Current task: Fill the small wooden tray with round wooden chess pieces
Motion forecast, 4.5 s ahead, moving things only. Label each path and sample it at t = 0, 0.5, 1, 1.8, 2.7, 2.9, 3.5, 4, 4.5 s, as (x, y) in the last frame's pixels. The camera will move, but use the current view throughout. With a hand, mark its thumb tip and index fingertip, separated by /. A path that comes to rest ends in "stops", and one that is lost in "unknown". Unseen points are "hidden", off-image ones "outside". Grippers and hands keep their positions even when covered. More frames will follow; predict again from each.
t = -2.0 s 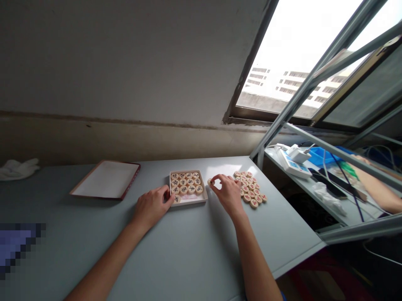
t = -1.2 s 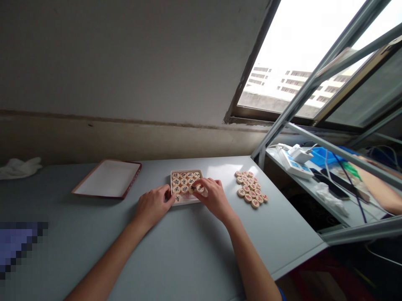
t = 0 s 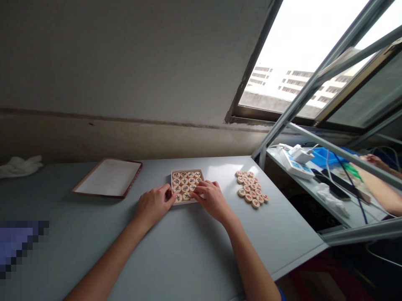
round wooden chess piece: (242, 192) (242, 192) (242, 192) (216, 185) (194, 196) stops
round wooden chess piece: (240, 181) (240, 181) (240, 181) (240, 181) (240, 181) (240, 181) (240, 181) (229, 183) (219, 185)
right hand: (190, 193)/(195, 199) (190, 193)/(194, 197) (194, 191)/(196, 194) (217, 188)/(216, 183) (199, 191)/(201, 196) (200, 191)/(201, 195) (209, 184)/(209, 187) (235, 186)/(237, 179) (221, 183)/(222, 184)

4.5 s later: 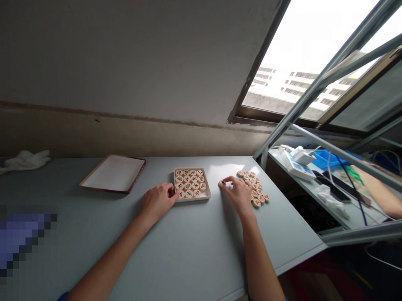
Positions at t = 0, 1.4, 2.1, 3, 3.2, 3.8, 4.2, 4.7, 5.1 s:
round wooden chess piece: (221, 184) (206, 192) (205, 192) (205, 195) stops
right hand: (223, 182)/(224, 183) (205, 195)/(206, 190) (206, 189)/(205, 190) (203, 191)/(202, 191) (201, 191)/(200, 192) (202, 191)/(203, 192) (203, 189)/(203, 182) (203, 186)/(204, 178) (205, 192)/(205, 179)

